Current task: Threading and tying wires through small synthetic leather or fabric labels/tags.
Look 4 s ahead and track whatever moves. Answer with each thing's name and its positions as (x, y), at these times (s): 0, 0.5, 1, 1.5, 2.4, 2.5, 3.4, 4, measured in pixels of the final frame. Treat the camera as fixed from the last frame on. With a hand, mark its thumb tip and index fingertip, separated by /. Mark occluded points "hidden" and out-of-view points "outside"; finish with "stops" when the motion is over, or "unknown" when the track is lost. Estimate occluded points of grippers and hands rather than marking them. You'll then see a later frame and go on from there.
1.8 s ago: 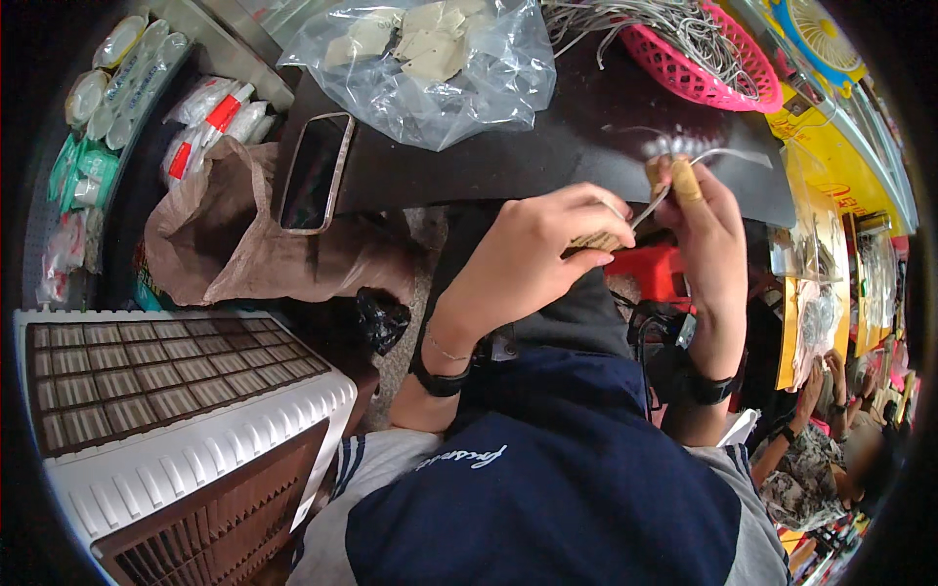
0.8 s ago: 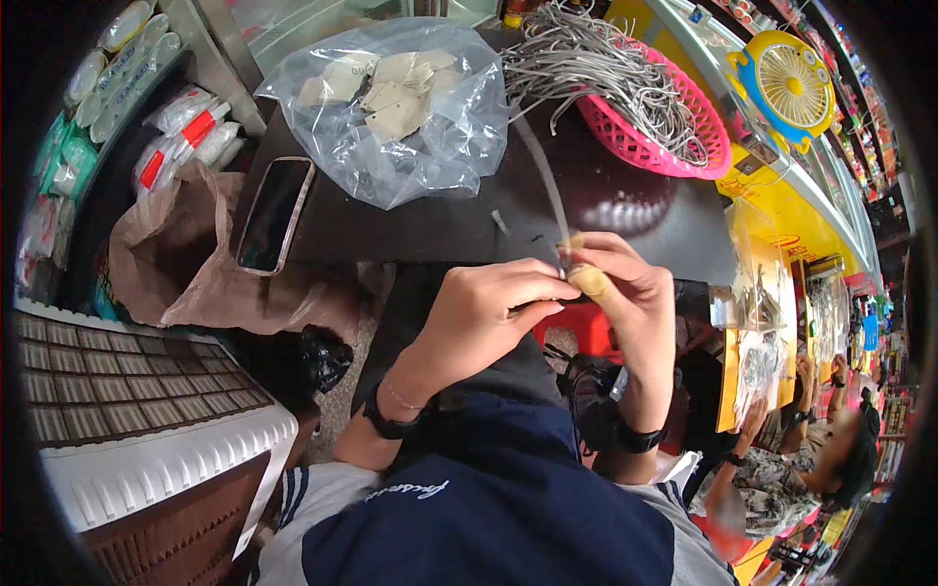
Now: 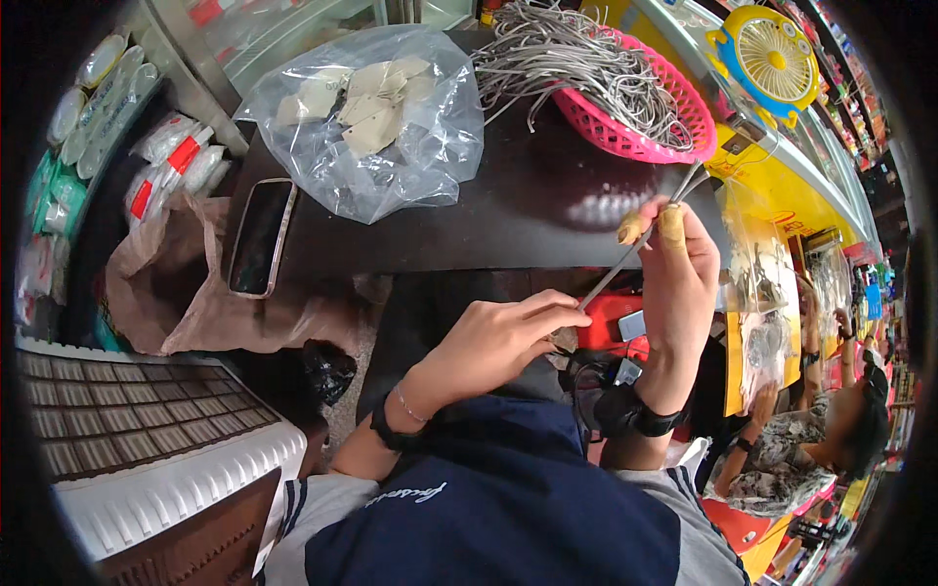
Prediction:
brown printed tag with beige backing card: hidden hidden (513, 347) (520, 348) (514, 343) (513, 339) (485, 340) (484, 384)
grey cord: (633, 251) (610, 280) (536, 313) (514, 303) (523, 314) (526, 312) (509, 311) (485, 310)
left hand: (555, 350)/(581, 320) (530, 341)/(561, 325) (497, 306)/(499, 293) (502, 302)/(508, 274) (512, 319)/(495, 245) (514, 322)/(494, 248) (504, 292)/(470, 237) (457, 233)/(412, 189)
right hand: (671, 206)/(637, 211) (661, 224)/(635, 184) (571, 313)/(567, 295) (538, 328)/(540, 308) (549, 315)/(541, 292) (545, 314)/(537, 293) (523, 327)/(525, 299) (496, 371)/(488, 281)

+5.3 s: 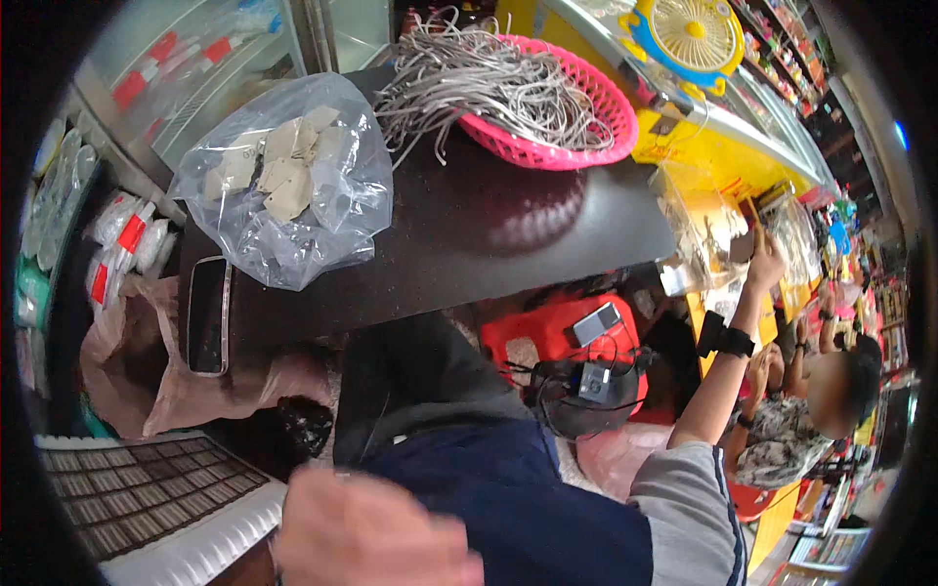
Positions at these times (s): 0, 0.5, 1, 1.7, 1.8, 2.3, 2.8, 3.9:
plain beige punched card: (289, 198) (289, 198) (289, 198) (289, 198) (289, 198) (284, 191) (290, 188) (301, 96)
brown printed tag: hidden hidden hidden (612, 75) (603, 77) (588, 95) (603, 98) (480, 139)
brown printed tag: hidden hidden hidden hidden hidden (580, 101) (587, 132) (550, 97)
left hand: outside outside (323, 472)/(314, 456) (314, 211)/(280, 181) (313, 210)/(279, 184) (315, 208)/(291, 192) (314, 208)/(292, 192) (340, 195)/(280, 118)
right hand: (758, 227)/(764, 232) (704, 176)/(703, 165) (589, 89)/(585, 94) (626, 81)/(633, 75) (617, 83)/(623, 73) (612, 87)/(611, 99) (621, 103)/(622, 99) (518, 131)/(520, 119)

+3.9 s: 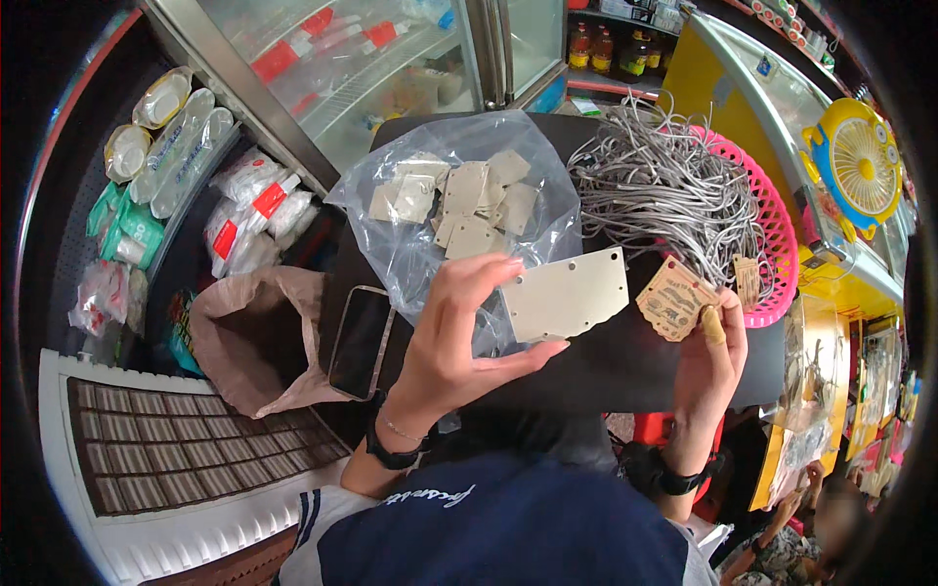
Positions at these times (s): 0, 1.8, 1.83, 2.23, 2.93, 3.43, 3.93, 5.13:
plain beige punched card: (566, 296) (550, 345) (548, 342) (560, 350) (562, 353) (571, 336) (534, 343) (552, 369)
brown printed tag: (676, 299) (556, 352) (553, 351) (550, 354) (551, 354) (551, 328) (523, 323) (534, 339)
left hand: (550, 338)/(516, 264) (561, 408)/(571, 311) (560, 408)/(569, 311) (561, 412)/(569, 311) (561, 407)/(573, 311) (570, 375)/(571, 292) (528, 342)/(510, 276) (560, 380)/(551, 356)
right hand: (710, 311)/(714, 291) (594, 369)/(609, 317) (590, 373)/(609, 316) (582, 389)/(598, 317) (574, 393)/(601, 321) (571, 373)/(600, 312) (708, 290)/(722, 267) (597, 383)/(598, 365)

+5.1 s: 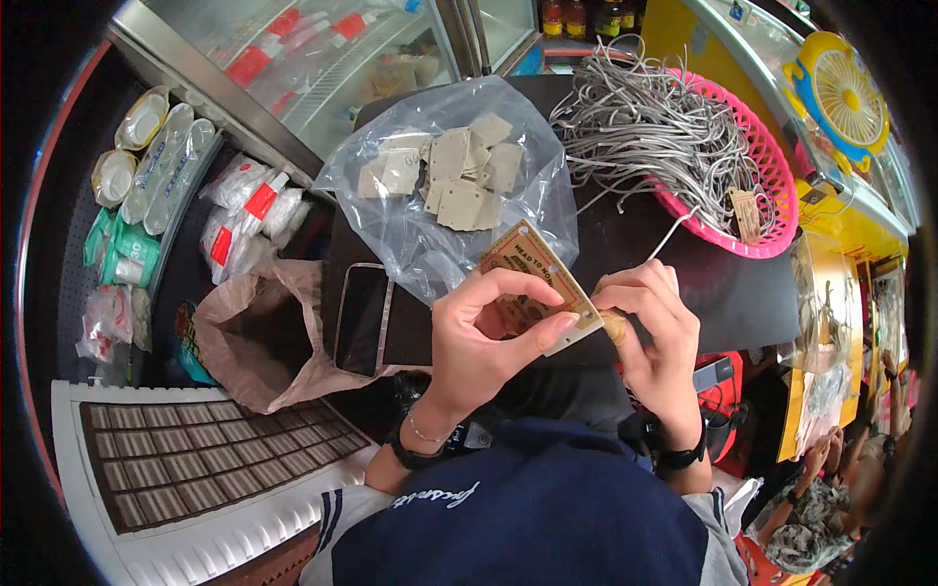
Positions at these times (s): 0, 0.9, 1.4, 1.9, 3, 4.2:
grey cord: (664, 240) (657, 241) (650, 238) (646, 239) (615, 244) (616, 232)
left hand: (564, 321)/(551, 295) (571, 330)/(560, 301) (570, 327)/(559, 301) (571, 330)/(559, 304) (576, 322)/(556, 296) (579, 305)/(495, 197)

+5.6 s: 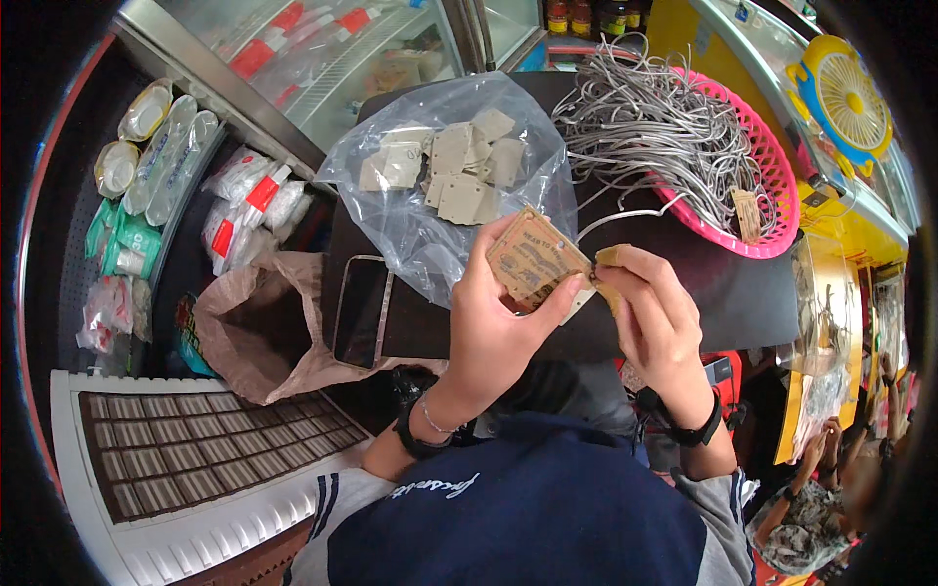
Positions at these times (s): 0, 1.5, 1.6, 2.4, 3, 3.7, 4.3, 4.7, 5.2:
plain beige punched card: (548, 274) (560, 271) (560, 270) (567, 293) (612, 266) (438, 412) (466, 399) (458, 419) (477, 432)
brown printed tag: (535, 259) (548, 248) (548, 247) (556, 268) (611, 267) (438, 414) (464, 391) (454, 414) (472, 425)
grey cord: (616, 218) (623, 229) (622, 228) (630, 261) (648, 329) (607, 479) (531, 447) (527, 476) (532, 480)
left hand: (578, 286)/(535, 220) (591, 283)/(557, 221) (590, 281)/(556, 220) (594, 302)/(593, 257) (604, 284)/(622, 251) (482, 429)/(478, 405) (499, 416)/(467, 338) (490, 426)/(428, 379) (501, 451)/(502, 427)
right hand: (608, 297)/(615, 270) (616, 302)/(616, 277) (616, 305)/(616, 278) (674, 321)/(670, 288) (737, 566)/(724, 573) (843, 427)/(853, 421) (536, 423)/(538, 400) (528, 436)/(528, 434) (535, 439)/(538, 438)

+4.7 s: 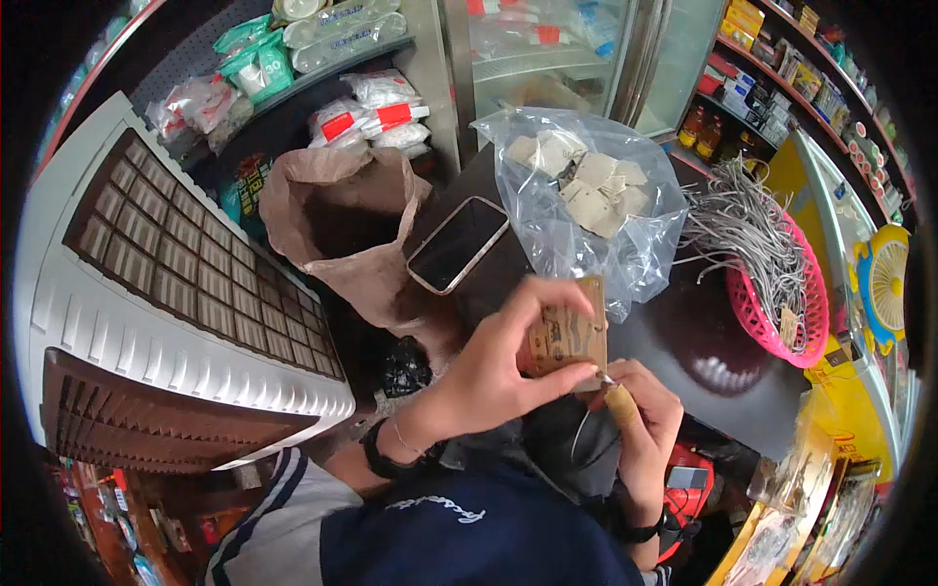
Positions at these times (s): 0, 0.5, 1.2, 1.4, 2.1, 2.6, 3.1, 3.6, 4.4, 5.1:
plain beige punched card: (566, 337) (573, 360) (551, 369) (553, 370) (518, 331) hidden hidden hidden hidden hidden
brown printed tag: (566, 330) (572, 350) (551, 365) (552, 366) (517, 314) (572, 8) (591, 40) (557, 42) (766, 178) (775, 239)
grey cord: (577, 437) (575, 447) (555, 443) (554, 447) (575, 389) (674, 167) (668, 157) (650, 166) (724, 266) (776, 286)
left hand: (579, 364)/(577, 277) (582, 389)/(602, 360) (570, 375)/(575, 310) (569, 373)/(573, 313) (546, 332)/(553, 300) (642, 39)/outside (633, 58)/(604, 25) (590, 48)/(569, 29) (777, 238)/(794, 167) (767, 295)/(798, 247)
right hand: (607, 388)/(595, 395) (607, 397)/(595, 408) (588, 410)/(582, 418) (584, 413)/(579, 419) (603, 409)/(589, 430) (712, 305)/(687, 336) (715, 263)/(690, 281) (718, 280)/(685, 295) (743, 270)/(771, 244) (784, 304)/(793, 286)

